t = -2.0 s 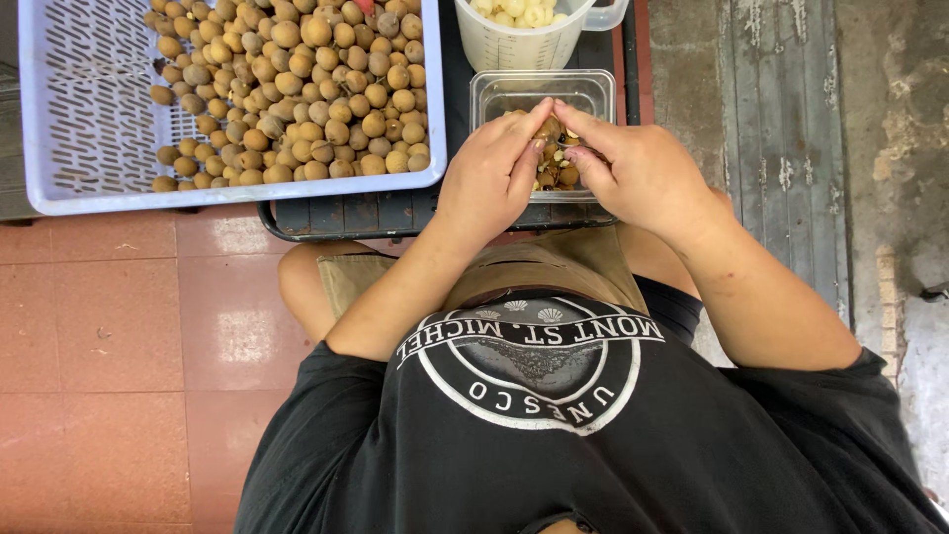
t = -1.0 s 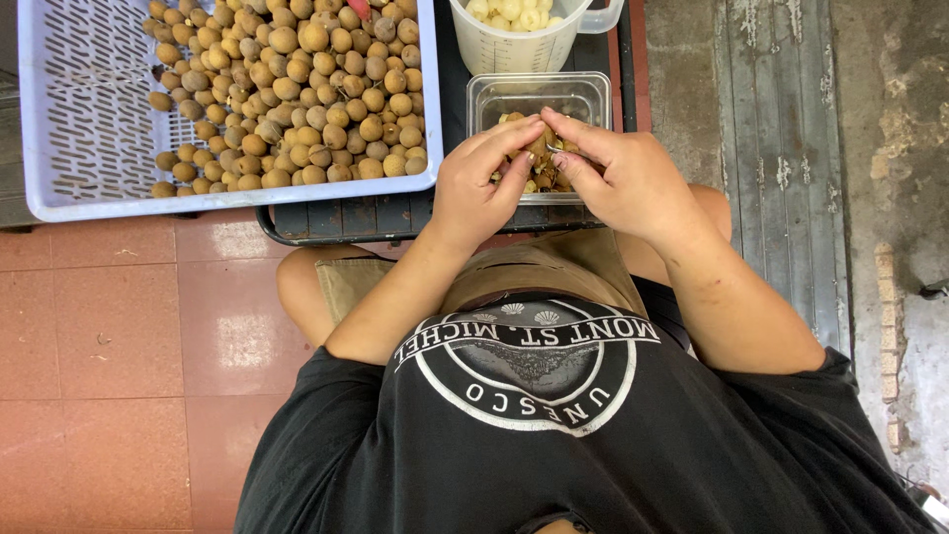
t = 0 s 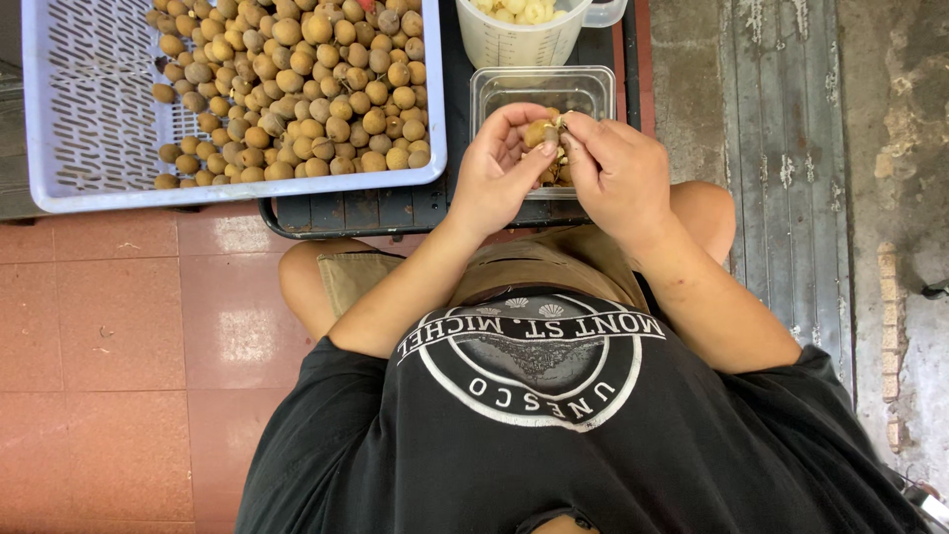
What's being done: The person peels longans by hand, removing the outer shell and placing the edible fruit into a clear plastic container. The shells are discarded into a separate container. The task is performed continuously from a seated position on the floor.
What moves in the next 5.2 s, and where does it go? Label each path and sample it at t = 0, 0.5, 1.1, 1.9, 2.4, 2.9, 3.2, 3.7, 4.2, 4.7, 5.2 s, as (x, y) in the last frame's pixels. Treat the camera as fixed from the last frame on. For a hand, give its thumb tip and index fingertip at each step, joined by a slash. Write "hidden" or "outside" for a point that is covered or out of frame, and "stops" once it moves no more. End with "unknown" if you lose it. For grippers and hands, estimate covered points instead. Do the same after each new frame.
longan fruit: (540, 136) (538, 142) (536, 150) (539, 158) (535, 146) (519, 138) (526, 137) (518, 152) (499, 152) stops
small metal pitting tool: (564, 131) (571, 129) (606, 101) (562, 167) (559, 149) (556, 132) (562, 129) (595, 96) (568, 157) (565, 164) hidden
left hand: (551, 148)/(546, 109) (546, 141)/(545, 115) (551, 160)/(545, 127) (553, 173)/(554, 127) (557, 155)/(552, 119) (531, 132)/(542, 113) (526, 126)/(540, 109) (534, 155)/(545, 117) unknown
right hand: (568, 136)/(563, 118) (570, 133)/(568, 116) (596, 120)/(596, 99) (573, 170)/(555, 143) (570, 158)/(556, 133) (565, 142)/(546, 130) (569, 137)/(553, 120) (598, 114)/(577, 102) (572, 166)/(564, 131) (562, 172)/(550, 139) (553, 160)/(535, 112)

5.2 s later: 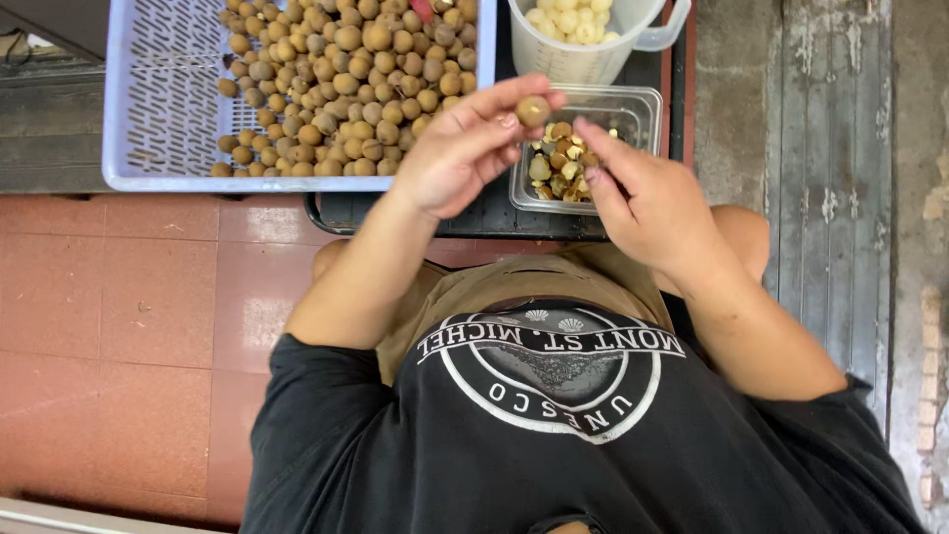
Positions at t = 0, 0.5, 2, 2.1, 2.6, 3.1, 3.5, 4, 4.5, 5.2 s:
longan fruit: (532, 111) (574, 149) (580, 152) (573, 144) (575, 145) (575, 156) (586, 151) (571, 162) stops
small metal pitting tool: hidden hidden (608, 162) (613, 153) (592, 152) (590, 164) (605, 155) (589, 162) stops
left hand: (507, 116)/(533, 82) (565, 148)/(581, 130) (565, 154)/(573, 131) (565, 150)/(570, 124) (569, 155)/(573, 125) (572, 137)/(584, 150) (581, 146)/(589, 139) (573, 123)/(568, 175) (578, 127)/(569, 151) (568, 119)/(587, 166)
right hand: (591, 176)/(577, 128) (610, 182)/(589, 127) (613, 172)/(616, 146) (613, 169)/(615, 150) (605, 164)/(599, 150) (595, 177)/(609, 171) (610, 163)/(622, 161) (607, 178)/(618, 179) (598, 173)/(604, 169) (596, 163)/(586, 185)

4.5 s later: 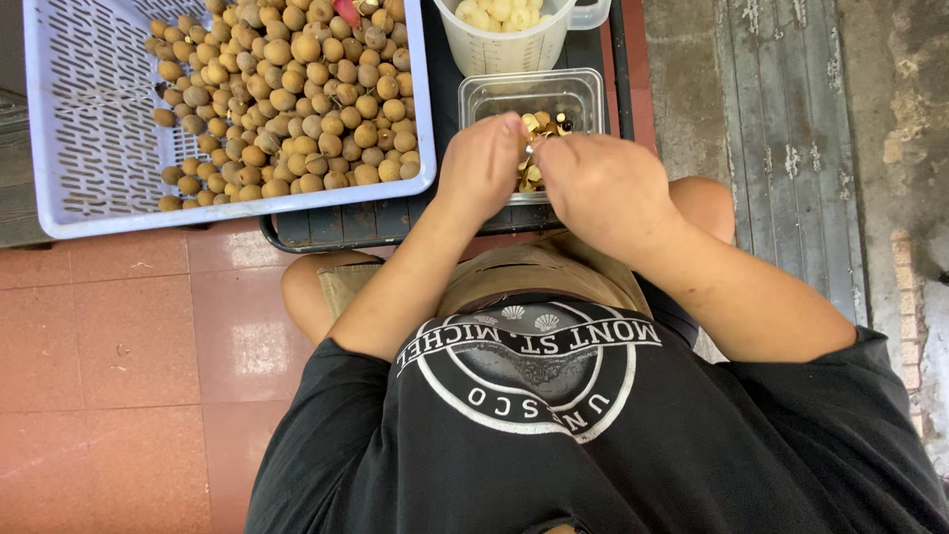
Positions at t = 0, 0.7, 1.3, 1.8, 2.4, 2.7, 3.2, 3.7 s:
longan fruit: (523, 148) (523, 151) (532, 139) (533, 139) (540, 139) (541, 139) (530, 149) (529, 144)
small metal pitting tool: (531, 148) (538, 149) (562, 133) hidden hidden hidden hidden hidden
left hand: (520, 116)/(517, 141) (513, 109)/(539, 154) (525, 145)/(529, 136) (531, 156)/(534, 111) (526, 146)/(535, 120) (529, 143)/(543, 115) (520, 161)/(533, 114) (519, 147)/(530, 118)
right hand: (544, 160)/(549, 155) (545, 150)/(539, 172) (577, 132)/(576, 150) (563, 162)/(541, 127) (571, 153)/(552, 123) (568, 150)/(553, 121) (563, 163)/(539, 130) (556, 145)/(541, 122)

